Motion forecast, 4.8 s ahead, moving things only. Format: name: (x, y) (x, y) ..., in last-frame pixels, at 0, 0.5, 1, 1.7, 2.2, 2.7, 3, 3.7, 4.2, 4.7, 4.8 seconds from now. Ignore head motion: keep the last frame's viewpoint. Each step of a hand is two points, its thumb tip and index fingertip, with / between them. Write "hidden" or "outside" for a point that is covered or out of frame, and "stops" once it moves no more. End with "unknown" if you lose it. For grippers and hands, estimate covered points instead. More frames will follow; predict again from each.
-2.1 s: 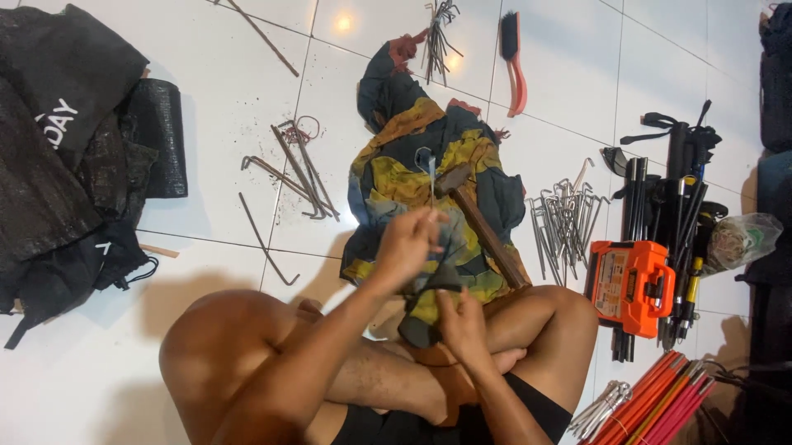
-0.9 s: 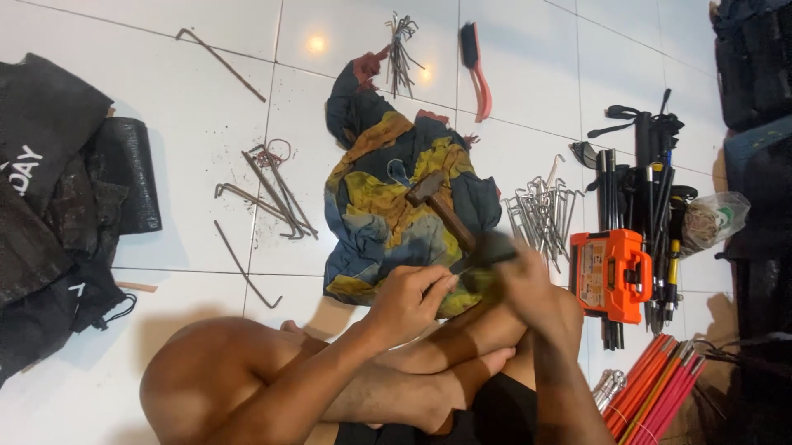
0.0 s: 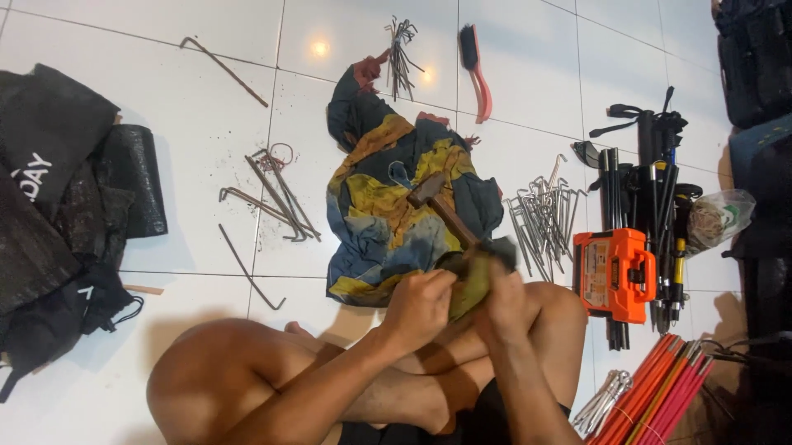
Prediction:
hammer with wooden handle: (450, 219) (450, 219) (450, 219) (450, 219) (430, 216) (497, 187) (521, 204) (432, 224) (424, 231) (429, 224) (424, 230)
metal tent peg: hidden hidden hidden (342, 193) (346, 192) (380, 214) (370, 217) (352, 215) (350, 218) stops
left hand: (447, 280)/(456, 286) (444, 286)/(439, 303) (433, 303)/(425, 314) (317, 189)/(323, 196) (330, 198)/(334, 200) (360, 229)/(360, 230) (344, 220)/(325, 220) (325, 230)/(297, 223) (319, 230)/(289, 216) (323, 233)/(287, 220) (325, 233)/(289, 221)
right hand: (488, 252)/(480, 254) (470, 280)/(462, 268) (448, 286)/(439, 275) (436, 306)/(427, 281) (437, 250)/(447, 236) (476, 222)/(487, 227) (487, 227)/(490, 221) (413, 239)/(422, 232) (408, 248)/(420, 237) (414, 244)/(427, 238) (409, 247)/(420, 241)

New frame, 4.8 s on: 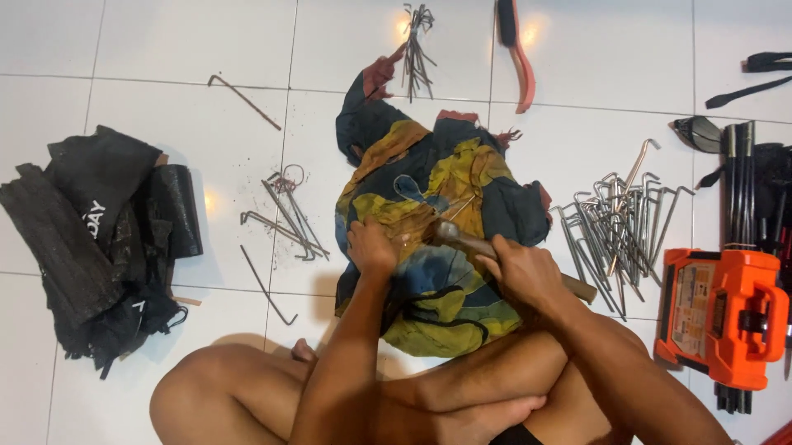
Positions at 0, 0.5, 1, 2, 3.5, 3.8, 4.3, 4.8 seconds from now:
hammer with wooden handle: (485, 247) (495, 242) (507, 232) (484, 252) (510, 228) (496, 234) (497, 235) (486, 234)
left hand: (402, 239)/(372, 227) (403, 239)/(379, 234) (401, 240)/(377, 235) (403, 238)/(379, 235) (399, 236)/(392, 240) (405, 239)/(396, 247) stops
right hand: (482, 259)/(499, 252) (493, 255)/(510, 250) (501, 244)/(521, 243) (476, 265)/(492, 257) (504, 241)/(516, 236) (489, 244)/(500, 236) (494, 250)/(509, 243) (482, 247)/(493, 229)

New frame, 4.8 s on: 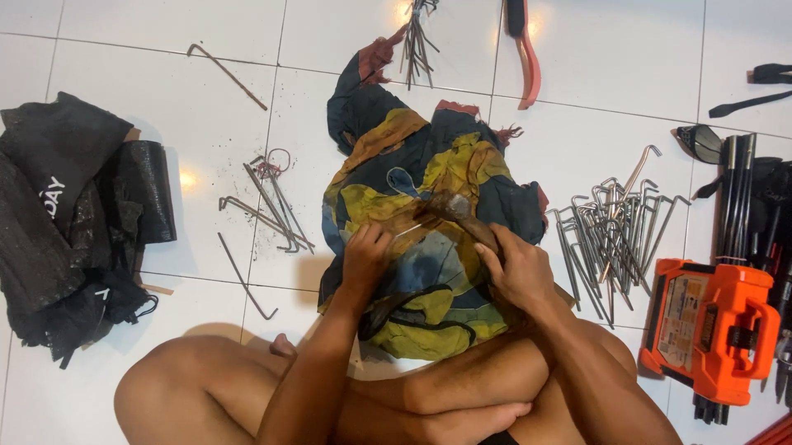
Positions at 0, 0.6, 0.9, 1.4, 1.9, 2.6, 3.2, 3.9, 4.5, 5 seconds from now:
hammer with wooden handle: (485, 235) (485, 243) (488, 239) (502, 236) (479, 239) (463, 245) (488, 236) (484, 236) (460, 246) (519, 221)
metal tent peg: (415, 229) (422, 224) (421, 227) (420, 216) (409, 223) (400, 228) (416, 222) (415, 220) (399, 227) (411, 212)
left hand: (398, 237)/(386, 243) (406, 238)/(394, 241) (406, 238)/(394, 242) (396, 230)/(391, 231) (398, 234)/(391, 238) (397, 233)/(390, 241) (398, 234)/(392, 241) (397, 231)/(391, 239) (395, 230)/(390, 239) (383, 217)/(386, 232)
right hand: (479, 248)/(492, 229) (482, 255)/(498, 248) (486, 256)/(504, 251) (496, 251)/(511, 244) (476, 254)/(487, 234) (466, 261)/(475, 245) (486, 251)/(501, 245) (479, 250)/(492, 238) (461, 262)/(468, 245) (510, 236)/(525, 225)

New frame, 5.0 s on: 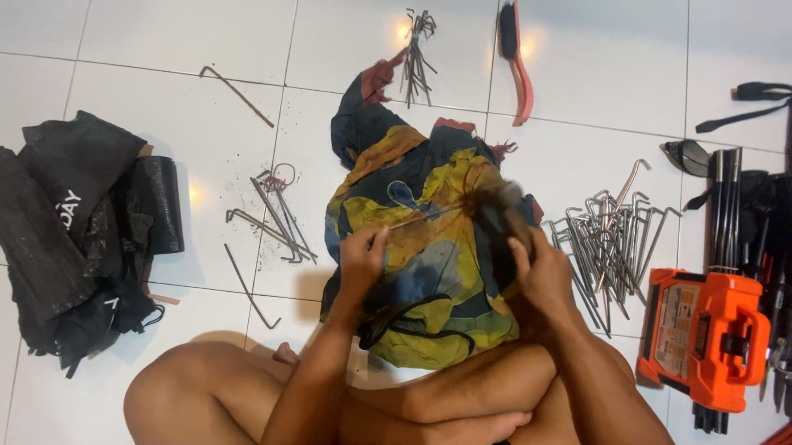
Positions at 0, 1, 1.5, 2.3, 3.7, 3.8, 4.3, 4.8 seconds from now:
hammer with wooden handle: (519, 230) (486, 247) (485, 244) (498, 237) (485, 249) (481, 251) (462, 255) (473, 250)
metal tent peg: (413, 222) (413, 237) (415, 236) (416, 232) (416, 236) (415, 235) (434, 222) (417, 231)
left hand: (387, 227)/(389, 242) (395, 249)/(389, 256) (397, 249)/(389, 257) (392, 247)/(393, 241) (400, 253)/(395, 248) (401, 254)/(394, 249) (401, 253)/(391, 257) (399, 246)/(388, 250)
right hand: (510, 245)/(524, 235) (479, 262)/(492, 246) (481, 260)/(493, 247) (493, 250)/(506, 243) (483, 262)/(495, 251) (479, 266)/(490, 252) (465, 271)/(472, 252) (472, 268)/(482, 249)

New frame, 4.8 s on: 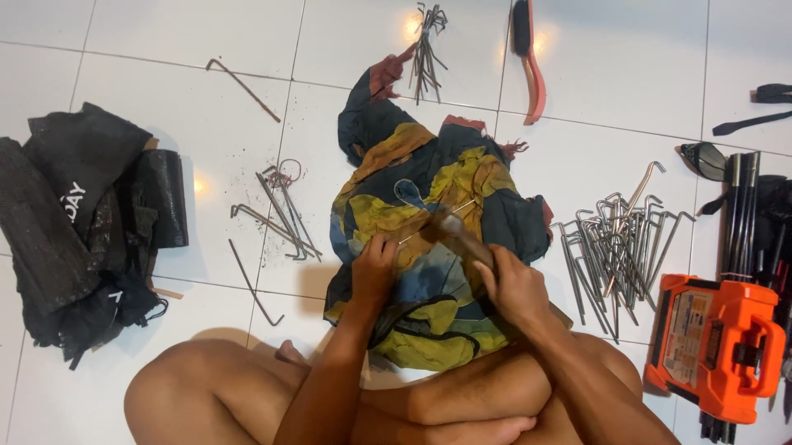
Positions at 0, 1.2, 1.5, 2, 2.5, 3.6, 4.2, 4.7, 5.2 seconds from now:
hammer with wooden handle: (480, 250) (522, 226) (512, 231) (499, 243) (488, 236) (486, 243) (483, 247) (475, 252) (515, 233)
metal tent peg: (423, 230) (411, 229) (423, 229) (421, 256) (379, 247) (414, 234) (411, 234) (406, 237) (408, 220)
left hand: (405, 244)/(394, 248) (397, 240)/(387, 230) (394, 238)/(398, 240) (363, 251)/(367, 265) (372, 247)/(374, 245) (400, 241)/(392, 254) (400, 241)/(391, 253) (402, 241)/(391, 250) (367, 220)/(372, 234)
right hand: (479, 267)/(489, 248) (516, 241)/(534, 233) (510, 247)/(524, 237) (497, 258)/(510, 242) (498, 256)/(507, 235) (494, 262)/(517, 266) (491, 266)/(512, 267) (480, 268)/(498, 268) (516, 251)/(541, 245)

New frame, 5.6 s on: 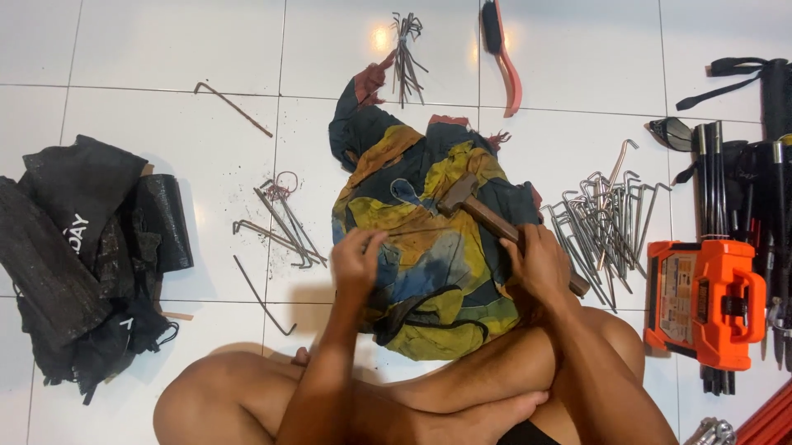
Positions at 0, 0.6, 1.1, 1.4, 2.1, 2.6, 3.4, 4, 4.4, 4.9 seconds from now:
hammer with wooden handle: (500, 226) (487, 245) (473, 253) (471, 250) (492, 225) (498, 220) stops
metal tent peg: (406, 231) (414, 240) (409, 241) (409, 242) (405, 246) (447, 275) (628, 241) hidden hidden hidden
left hand: (383, 231)/(385, 239) (397, 247)/(391, 251) (398, 247)/(391, 252) (397, 248)/(390, 256) (377, 242)/(381, 249) (437, 266)/(436, 275) (435, 269)/(431, 263) (412, 278)/(406, 270) (243, 228)/(240, 231) (273, 198)/(273, 203)
right hand: (503, 243)/(520, 235) (490, 260)/(511, 259) (480, 271)/(500, 267) (475, 270)/(496, 263) (498, 240)/(515, 232) (457, 281)/(452, 283) (618, 246)/(628, 234) (586, 264)/(594, 249) (506, 319)/(518, 315) (502, 315)/(513, 312)

